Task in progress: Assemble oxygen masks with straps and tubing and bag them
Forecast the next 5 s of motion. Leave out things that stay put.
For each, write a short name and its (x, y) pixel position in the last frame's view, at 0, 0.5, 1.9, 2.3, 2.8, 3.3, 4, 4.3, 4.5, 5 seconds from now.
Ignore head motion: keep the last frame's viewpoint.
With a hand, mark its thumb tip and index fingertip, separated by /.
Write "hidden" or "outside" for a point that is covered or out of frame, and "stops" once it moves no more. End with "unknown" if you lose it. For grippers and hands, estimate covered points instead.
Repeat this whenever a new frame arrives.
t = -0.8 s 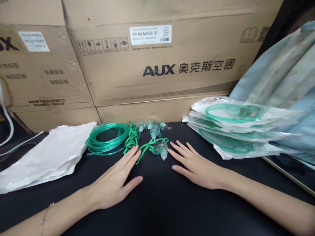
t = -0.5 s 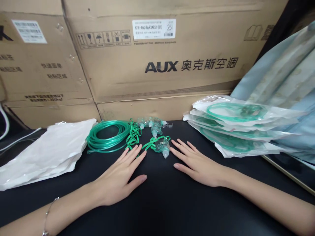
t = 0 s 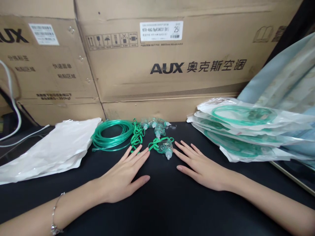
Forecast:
coiled green oxygen tubing: (113, 133) (113, 133) (116, 84) (213, 179) (210, 192) (211, 198) (190, 183) stops
clear oxygen mask with green strap: (165, 147) (165, 147) (165, 147) (165, 147) (163, 147) (156, 144) (143, 138) (147, 143) (147, 147) (149, 148)
left hand: (148, 176)/(153, 152) (149, 176)/(153, 150) (118, 81)/(112, 80) (194, 202)/(196, 210) (170, 143)/(165, 136) (164, 149)/(156, 138) (152, 141)/(143, 130) (156, 147)/(153, 137) (156, 148)/(154, 141) (157, 150)/(157, 141)

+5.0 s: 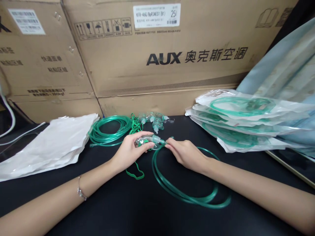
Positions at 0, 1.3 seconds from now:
coiled green oxygen tubing: (188, 175) (192, 184)
left hand: (154, 143)/(154, 135) (151, 130)/(148, 131)
right hand: (166, 145)/(169, 150) (179, 147)/(182, 148)

